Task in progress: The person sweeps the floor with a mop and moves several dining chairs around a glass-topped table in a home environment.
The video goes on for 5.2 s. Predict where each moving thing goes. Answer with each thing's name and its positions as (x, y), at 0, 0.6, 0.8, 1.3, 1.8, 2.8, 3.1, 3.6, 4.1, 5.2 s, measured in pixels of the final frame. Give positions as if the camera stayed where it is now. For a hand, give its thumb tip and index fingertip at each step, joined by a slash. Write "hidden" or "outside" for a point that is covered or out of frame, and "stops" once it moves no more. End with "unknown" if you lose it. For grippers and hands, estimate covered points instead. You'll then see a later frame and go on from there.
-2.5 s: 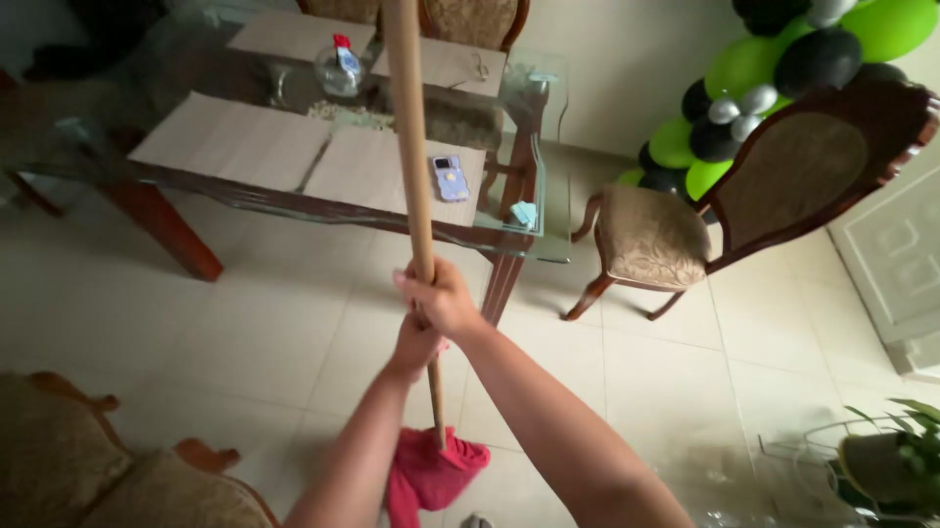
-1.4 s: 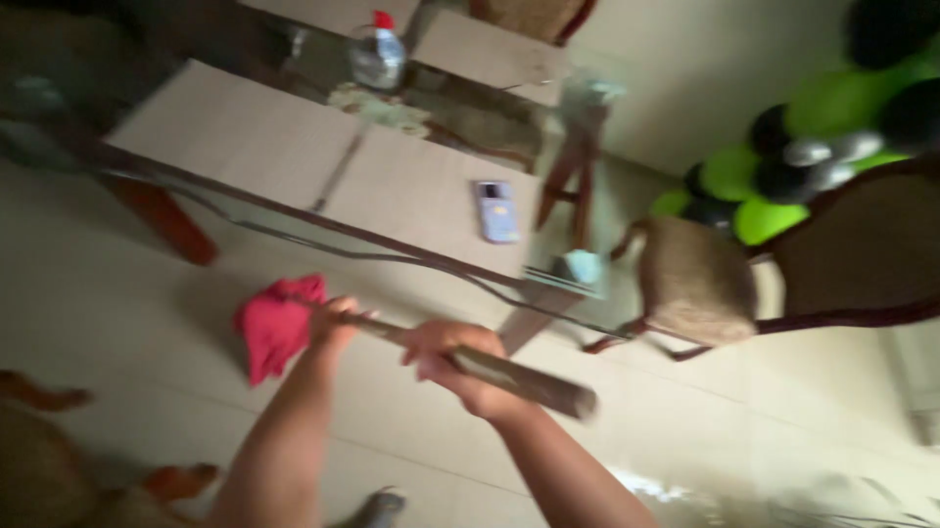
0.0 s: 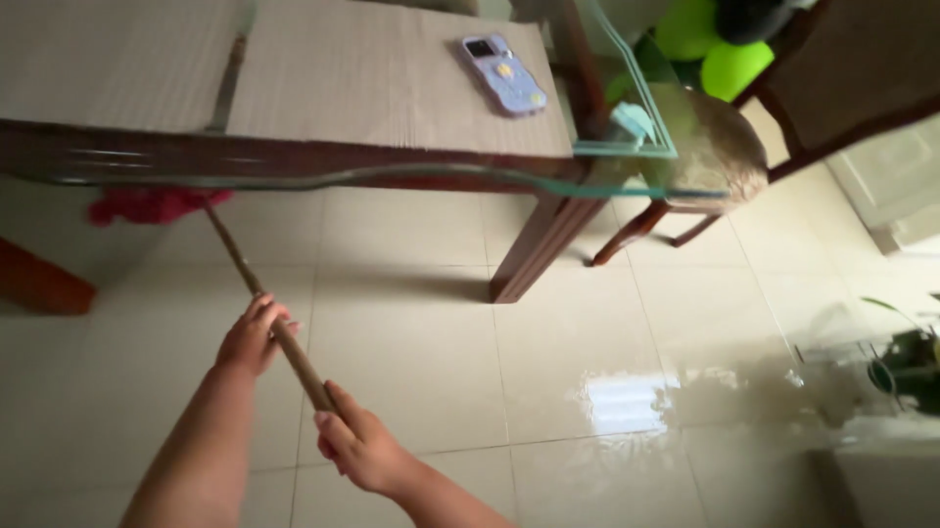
wooden-handled mop with red cloth: (247, 274) (211, 296) (205, 286) (224, 298) (252, 262) (277, 319) (279, 265) (283, 288) (347, 311) (213, 290)
left hand: (297, 328)/(285, 319) (262, 351)/(257, 331) (249, 354)/(254, 323) (293, 348)/(289, 348) (301, 310)/(298, 292) (308, 372)/(314, 354) (292, 325)/(312, 297) (334, 324)/(335, 317) (438, 351)/(412, 343) (319, 317)/(308, 320)
right hand: (322, 415)/(328, 383) (277, 456)/(292, 424) (273, 434)/(288, 405) (303, 416)/(308, 412) (293, 375)/(314, 350) (316, 449)/(328, 445) (301, 335)/(311, 336) (373, 440)/(376, 437) (524, 511)/(524, 498) (360, 441)/(334, 462)

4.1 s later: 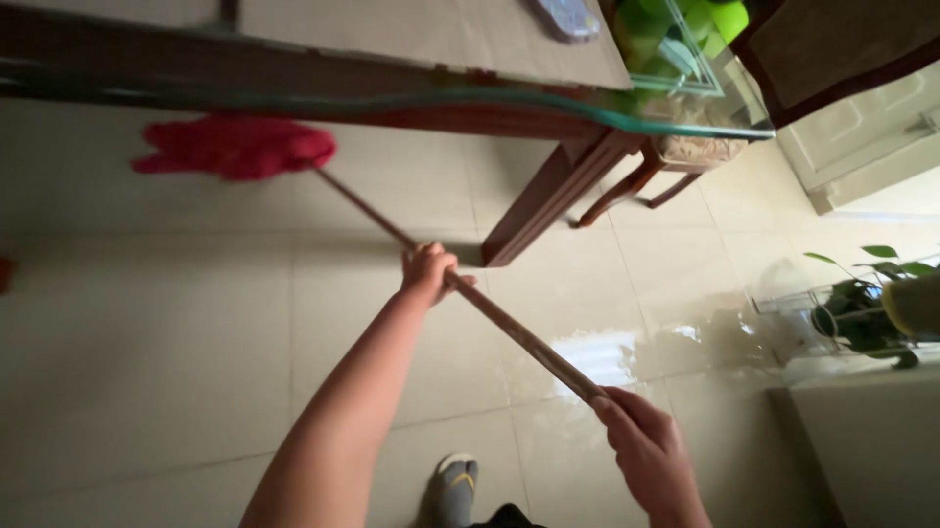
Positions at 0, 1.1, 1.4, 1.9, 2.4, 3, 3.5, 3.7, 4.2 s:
wooden-handled mop with red cloth: (397, 235) (269, 204) (26, 218) (77, 221) (344, 188) (458, 198) (335, 183) (215, 189) (103, 231)
left hand: (475, 282)/(449, 275) (357, 247)/(346, 249) (138, 249)/(138, 251) (190, 276)/(180, 249) (428, 246)/(412, 241) (509, 253)/(499, 252) (411, 238)/(396, 238) (307, 238)/(287, 244) (215, 251)/(208, 264)
right hand: (599, 406)/(591, 398) (470, 329)/(438, 353) (233, 286)/(231, 324) (266, 272)/(263, 314) (468, 310)/(441, 347) (524, 318)/(490, 350) (445, 322)/(423, 356) (335, 318)/(330, 356) (297, 314)/(308, 354)

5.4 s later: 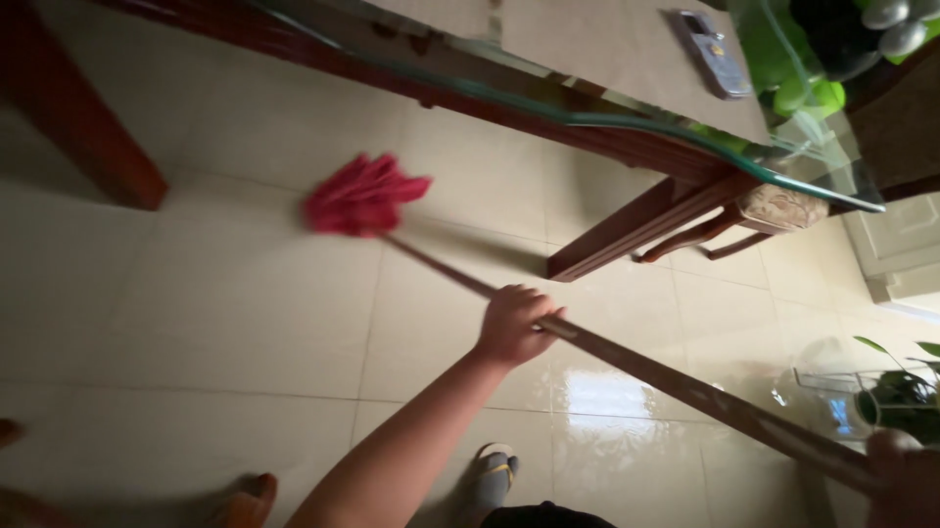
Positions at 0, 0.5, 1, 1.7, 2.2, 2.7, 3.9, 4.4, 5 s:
wooden-handled mop with red cloth: (470, 283) (129, 334) (64, 337) (141, 381) (159, 405) (376, 475) (513, 462) outside (740, 482)
left hand: (566, 313)/(540, 323) (246, 333)/(235, 345) (177, 354)/(168, 355) (235, 374)/(235, 378) (266, 413)/(242, 398) (446, 469)/(419, 466) (553, 451)/(534, 443) outside (685, 484)/(676, 486)
right hand: outside/(794, 525) (423, 405)/(393, 430) (272, 418)/(290, 463) outside outside outside outside outside outside

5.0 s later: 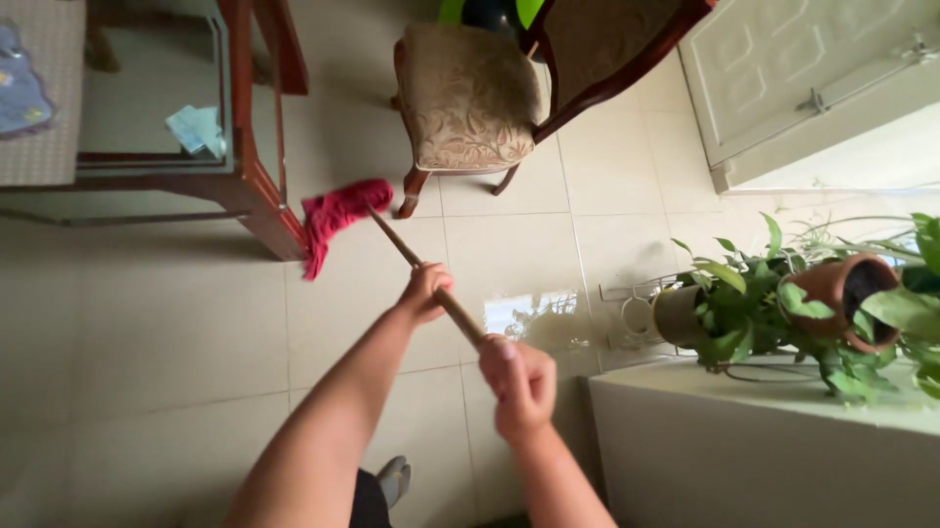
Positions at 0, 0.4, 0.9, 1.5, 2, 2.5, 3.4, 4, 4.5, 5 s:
wooden-handled mop with red cloth: (408, 255) (402, 213) (447, 127) (411, 189) (398, 267) (501, 405) outside (816, 472) (761, 435) (765, 474)
left hand: (451, 296)/(440, 297) (426, 267)/(420, 251) (418, 307)/(414, 285) (421, 269)/(421, 226) (456, 286)/(439, 294) (566, 377)/(541, 385) outside (751, 445)/(749, 424) (727, 418)/(736, 392) (799, 351)/(819, 323)
right hand: (507, 350)/(507, 392) (421, 325)/(408, 354) (477, 182)/(459, 208) (476, 271)/(452, 305) (555, 300)/(535, 357) (823, 446)/outside outside outside outside (781, 388)/(819, 391)

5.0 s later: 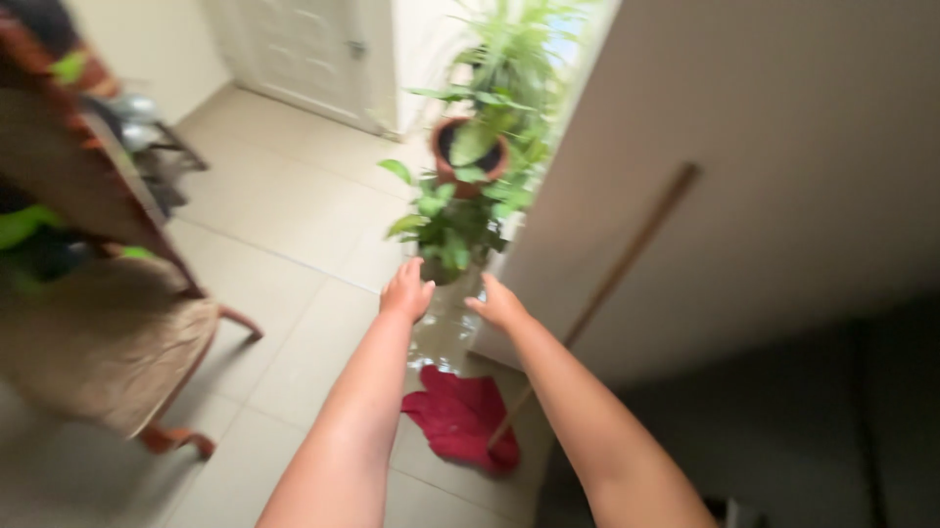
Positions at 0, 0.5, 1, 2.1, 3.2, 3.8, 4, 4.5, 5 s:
wooden dining chair with beige upholstery: (103, 286) (103, 286) (103, 286) (279, 226) (274, 287) (279, 282) (300, 287) (312, 287) (337, 308)
left hand: (432, 282)/(419, 258) (305, 195)/(284, 172) (226, 147)/(200, 132) (183, 151)/(178, 164) (244, 293)/(265, 298) (263, 304)/(271, 306) (285, 313)/(284, 309) (329, 315)/(318, 314) (380, 351)/(383, 346)
right hand: (466, 301)/(484, 273) (337, 211)/(336, 167) (282, 146)/(260, 103) (205, 82)/(206, 90) (135, 136)/(155, 149) (163, 109)/(177, 137) (180, 128)/(188, 151) (195, 145)/(209, 171) (244, 206)/(258, 207)

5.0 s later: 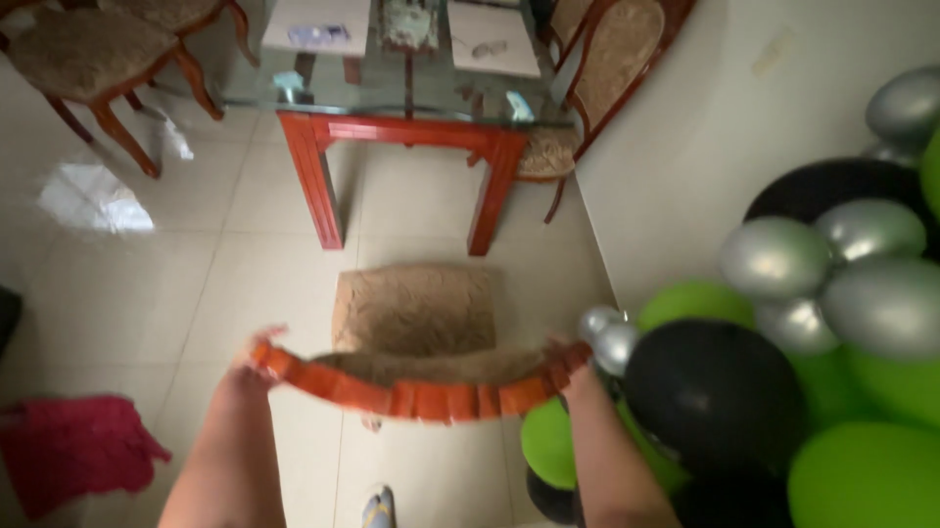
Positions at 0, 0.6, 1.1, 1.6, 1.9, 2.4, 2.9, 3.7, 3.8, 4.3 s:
wooden dining chair with beige upholstery: (416, 359) (417, 379) (416, 328) (421, 339) (404, 323) (434, 264) (477, 236) (427, 213) (425, 211) (432, 206)
left hand: (277, 324)/(291, 336) (265, 334)/(300, 342) (232, 289)/(284, 281) (269, 267)/(288, 268) (257, 233)/(276, 235) (290, 210)/(307, 210) (334, 203)/(348, 202) (302, 178)/(321, 183) (303, 176)/(321, 181) (318, 171)/(334, 178)
right hand: (558, 335)/(547, 345) (554, 339)/(530, 360) (595, 281)/(553, 288) (627, 320)/(578, 320) (643, 319)/(578, 310) (653, 226)/(594, 231) (650, 191)/(599, 202) (590, 187)/(548, 196) (588, 184)/(548, 193) (552, 165)/(541, 172)

